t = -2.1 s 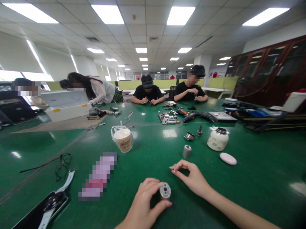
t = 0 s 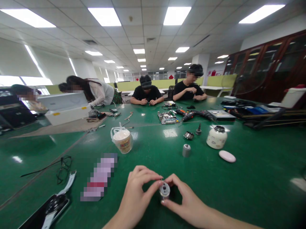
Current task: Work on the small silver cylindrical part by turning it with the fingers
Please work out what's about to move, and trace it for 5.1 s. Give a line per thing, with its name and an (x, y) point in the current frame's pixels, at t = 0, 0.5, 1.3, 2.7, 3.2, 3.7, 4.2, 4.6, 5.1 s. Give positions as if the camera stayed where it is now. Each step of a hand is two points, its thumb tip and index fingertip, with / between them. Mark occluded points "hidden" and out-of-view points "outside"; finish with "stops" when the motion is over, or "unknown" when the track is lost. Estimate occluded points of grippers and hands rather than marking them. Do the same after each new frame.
left hand: (158, 181)/(161, 179) (163, 191)/(166, 175) (163, 198)/(161, 176) (164, 199)/(163, 182) (162, 187)/(164, 186) (146, 167)/(146, 166) (141, 169)/(134, 153) (144, 173)/(146, 158) (155, 178)/(157, 175)
right hand: (164, 203)/(163, 191) (166, 201)/(161, 185) (164, 185)/(161, 178) (166, 183)/(170, 180) (165, 198)/(162, 189) (164, 200)/(164, 190) stops

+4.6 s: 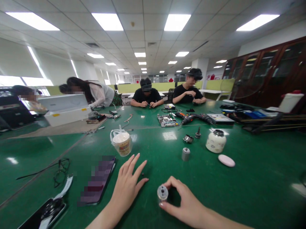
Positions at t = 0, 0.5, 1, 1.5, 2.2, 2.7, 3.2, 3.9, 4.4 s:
left hand: (143, 176)/(145, 161) (155, 181)/(157, 179) (162, 193)/(170, 187) (165, 204)/(166, 189) (166, 203)/(166, 189) (165, 203)/(166, 188) (167, 203)/(165, 189) (167, 204)/(166, 189) (165, 205)/(164, 184)
right hand: (163, 205)/(163, 194) (163, 205)/(164, 194) (164, 204)/(163, 194) (174, 198)/(167, 190) (169, 198)/(163, 181) (167, 194)/(163, 189) (171, 171)/(172, 169) (164, 190)/(163, 195) (172, 196)/(167, 180)

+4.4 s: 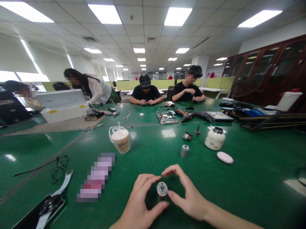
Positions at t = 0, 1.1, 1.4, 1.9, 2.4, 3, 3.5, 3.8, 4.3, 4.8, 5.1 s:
left hand: (164, 200)/(163, 181) (143, 172)/(145, 168) (160, 184)/(163, 181) (164, 198)/(163, 174) (164, 199)/(164, 189) (165, 199)/(163, 187) (166, 200)/(163, 187) (166, 200)/(164, 184) (165, 200)/(164, 188) (155, 195)/(159, 181) (158, 192)/(162, 187)
right hand: (171, 192)/(166, 176) (162, 203)/(165, 190) (162, 202)/(164, 190) (173, 196)/(167, 178) (170, 184)/(171, 181) (173, 166)/(177, 170) (168, 173)/(173, 178) (163, 183)/(170, 193) (170, 185)/(171, 183) (163, 201)/(162, 186) (161, 200)/(162, 190)

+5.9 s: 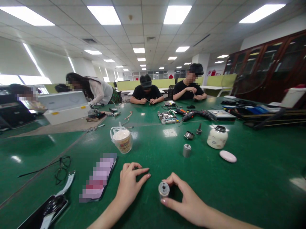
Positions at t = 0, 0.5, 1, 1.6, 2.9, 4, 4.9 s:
left hand: (148, 175)/(150, 170) (165, 187)/(168, 184) (167, 202)/(167, 181) (167, 201)/(168, 185) (169, 202)/(168, 186) (165, 184)/(167, 183) (160, 181)/(162, 178)
right hand: (163, 201)/(166, 191) (163, 200)/(165, 191) (175, 197)/(168, 182) (164, 186)/(166, 185) (164, 186)/(167, 182) (166, 202)/(161, 190) (166, 202)/(162, 190)

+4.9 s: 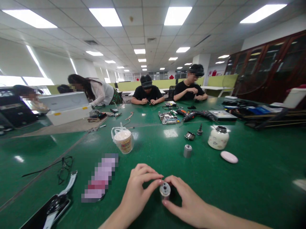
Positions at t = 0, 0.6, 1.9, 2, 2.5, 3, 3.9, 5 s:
left hand: (161, 181)/(163, 178) (165, 190)/(171, 180) (166, 190)/(167, 174) (165, 189)/(167, 175) (150, 173)/(150, 159) (160, 183)/(162, 171) (165, 200)/(155, 167) (167, 201)/(166, 191)
right hand: (167, 203)/(163, 190) (167, 203)/(163, 192) (164, 204)/(163, 192) (163, 204)/(163, 192) (162, 205)/(163, 192) (163, 205)/(164, 193) (175, 196)/(167, 185) (174, 172)/(174, 171)

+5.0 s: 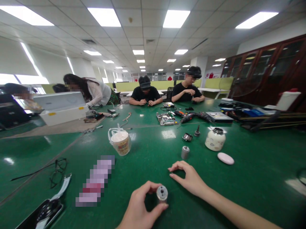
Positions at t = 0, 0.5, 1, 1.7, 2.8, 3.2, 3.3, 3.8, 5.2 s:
left hand: (164, 204)/(163, 193) (163, 203)/(163, 196) (162, 204)/(164, 193) (161, 187)/(164, 187) (161, 191)/(168, 188) (164, 194)/(167, 181) (163, 193)/(167, 185) (160, 190)/(164, 176) (160, 192)/(164, 179)
right hand: (171, 174)/(171, 172) (161, 193)/(161, 199) (162, 193)/(166, 190) (161, 206)/(161, 193) stops

